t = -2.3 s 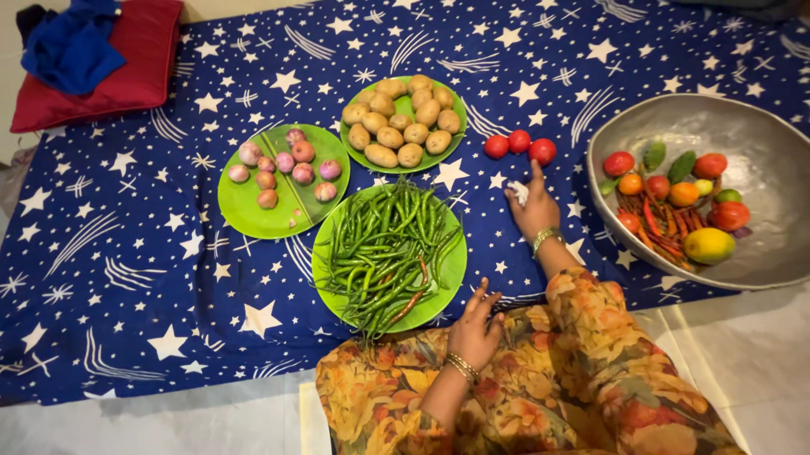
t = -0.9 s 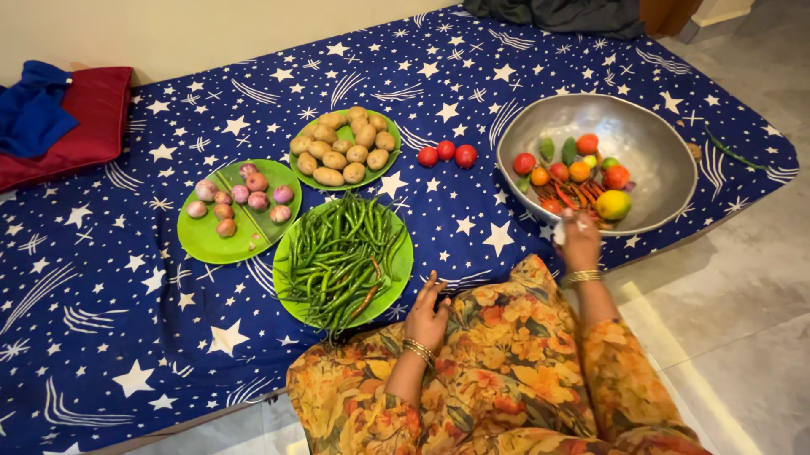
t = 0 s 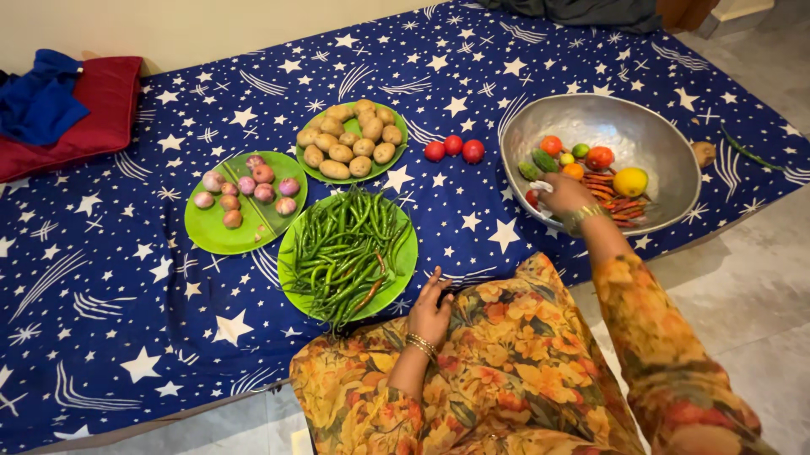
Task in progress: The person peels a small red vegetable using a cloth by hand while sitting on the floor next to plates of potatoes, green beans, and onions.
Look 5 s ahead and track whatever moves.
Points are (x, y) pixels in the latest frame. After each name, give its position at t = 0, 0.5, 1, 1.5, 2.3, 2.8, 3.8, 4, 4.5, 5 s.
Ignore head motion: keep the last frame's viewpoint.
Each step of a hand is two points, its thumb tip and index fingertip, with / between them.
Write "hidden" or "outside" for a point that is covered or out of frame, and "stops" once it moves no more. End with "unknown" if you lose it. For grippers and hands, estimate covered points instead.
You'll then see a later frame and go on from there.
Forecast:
small red tomato: (533, 197) (485, 238) (424, 288) (426, 295) (434, 295) (439, 300) (429, 293) (431, 294) (434, 297) (427, 300)
small white cloth: (540, 188) (533, 188) (445, 306) (440, 305) (446, 296) (447, 308) (442, 306) (441, 310) stops
left hand: (449, 296)/(449, 281) (450, 298)/(449, 282) (399, 295)/(414, 286) (423, 308)/(420, 290) (435, 316)/(422, 292) (438, 317)/(427, 297) (429, 313)/(419, 294) (432, 315)/(420, 295) (436, 317)/(420, 294) (434, 316)/(414, 292)
right hand: (536, 192)/(540, 183) (529, 194)/(532, 174) (423, 311)/(425, 275) (426, 301)/(420, 282) (436, 283)/(429, 280) (438, 285)/(435, 289) (435, 286)/(429, 287) (429, 296)/(424, 291) (445, 279)/(431, 293) (441, 283)/(430, 290)

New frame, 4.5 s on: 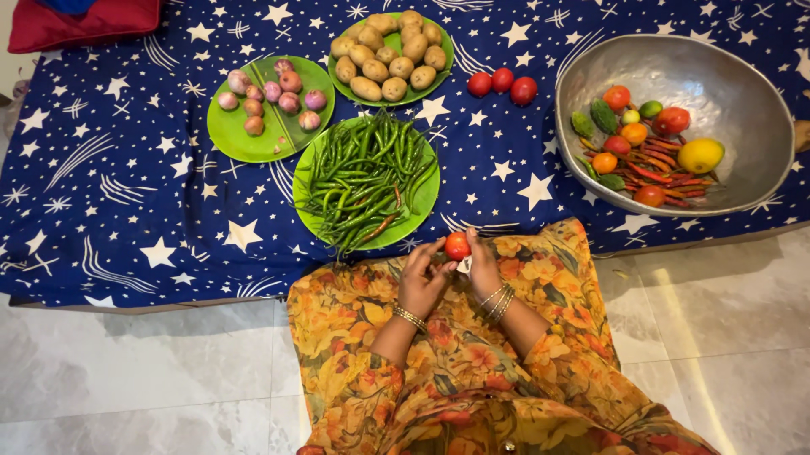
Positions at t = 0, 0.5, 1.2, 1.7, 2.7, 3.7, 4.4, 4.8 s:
right hand: (473, 230)/(454, 240) (467, 232)/(454, 237) (454, 243)/(454, 232) (470, 232)/(454, 248) (474, 233)/(455, 249) (460, 241)/(444, 246) (470, 235)/(453, 237) (465, 236)/(454, 235)

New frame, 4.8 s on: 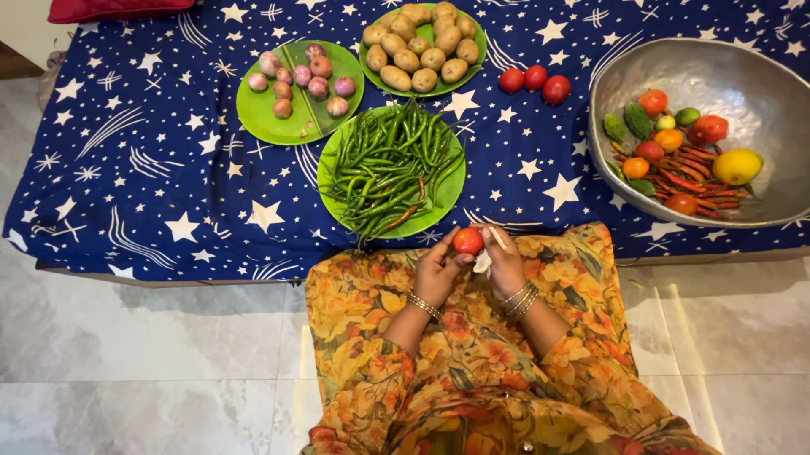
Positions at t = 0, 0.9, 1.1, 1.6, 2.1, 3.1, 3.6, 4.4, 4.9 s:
small white cloth: (482, 262) (482, 272) (487, 269) (486, 265) (480, 268) (470, 257) (478, 253) (462, 259) (470, 253)
left hand: (472, 257)/(458, 227) (471, 264)/(464, 248) (469, 262)/(466, 251) (471, 259)/(466, 241) (471, 260)/(464, 241) (445, 242)/(459, 240) (464, 255)/(458, 230) (453, 249)/(460, 249) (463, 264)/(460, 236)
right hand: (486, 231)/(474, 229) (496, 230)/(472, 247) (499, 227)/(473, 248) (501, 228)/(480, 236) (492, 231)/(474, 235) (466, 258)/(453, 239) (475, 241)/(465, 231) (469, 261)/(451, 241) (473, 258)/(459, 233)

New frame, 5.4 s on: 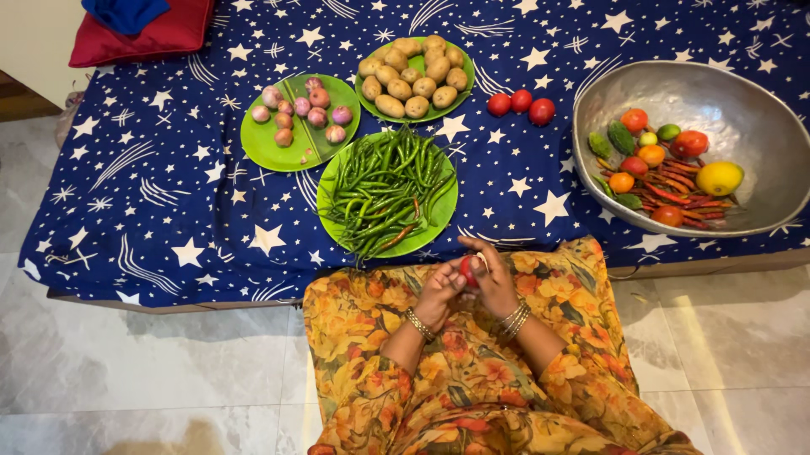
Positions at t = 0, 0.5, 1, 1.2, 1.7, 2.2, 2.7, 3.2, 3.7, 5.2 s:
small red tomato: (470, 269) (464, 267) (475, 269) (476, 269) (473, 264) (466, 260) (470, 262) (463, 255) (460, 254) (521, 189)
small white cloth: (481, 262) (476, 276) (481, 295) (483, 294) (481, 291) (478, 291) (478, 293) (477, 289) (475, 290) (531, 207)
left hand: (465, 276)/(470, 260) (445, 273)/(455, 267) (468, 277)/(466, 276) (464, 274)/(467, 274) (471, 279)/(466, 268) (452, 263)/(457, 257) (471, 279)/(469, 265) (463, 270)/(456, 250) (457, 267)/(451, 250) (455, 264)/(455, 265)
right hand: (473, 260)/(464, 240) (448, 281)/(462, 244) (484, 258)/(475, 257) (487, 255)/(476, 256) (486, 252)/(475, 252) (470, 260)/(472, 246) (471, 258)/(472, 252) (472, 258)/(469, 241) (466, 263)/(467, 242) (510, 196)/(532, 177)

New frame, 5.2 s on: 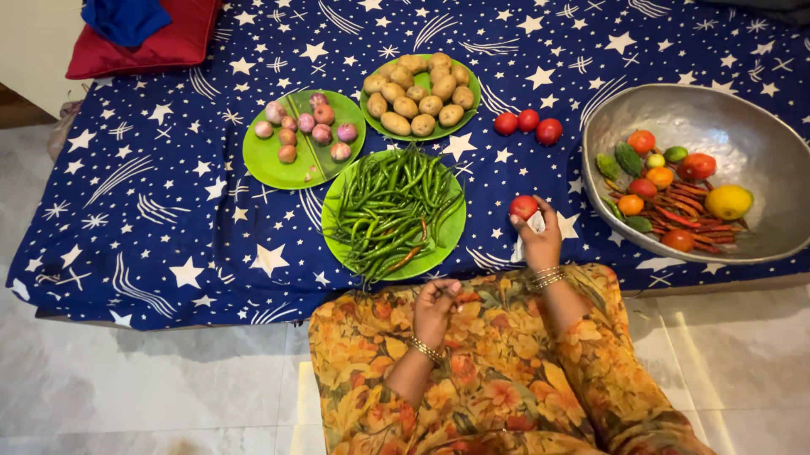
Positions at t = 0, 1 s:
small red tomato: (523, 209) (546, 150)
small white cloth: (533, 226) (553, 161)
right hand: (512, 216)/(534, 197) (536, 150)/(554, 147)

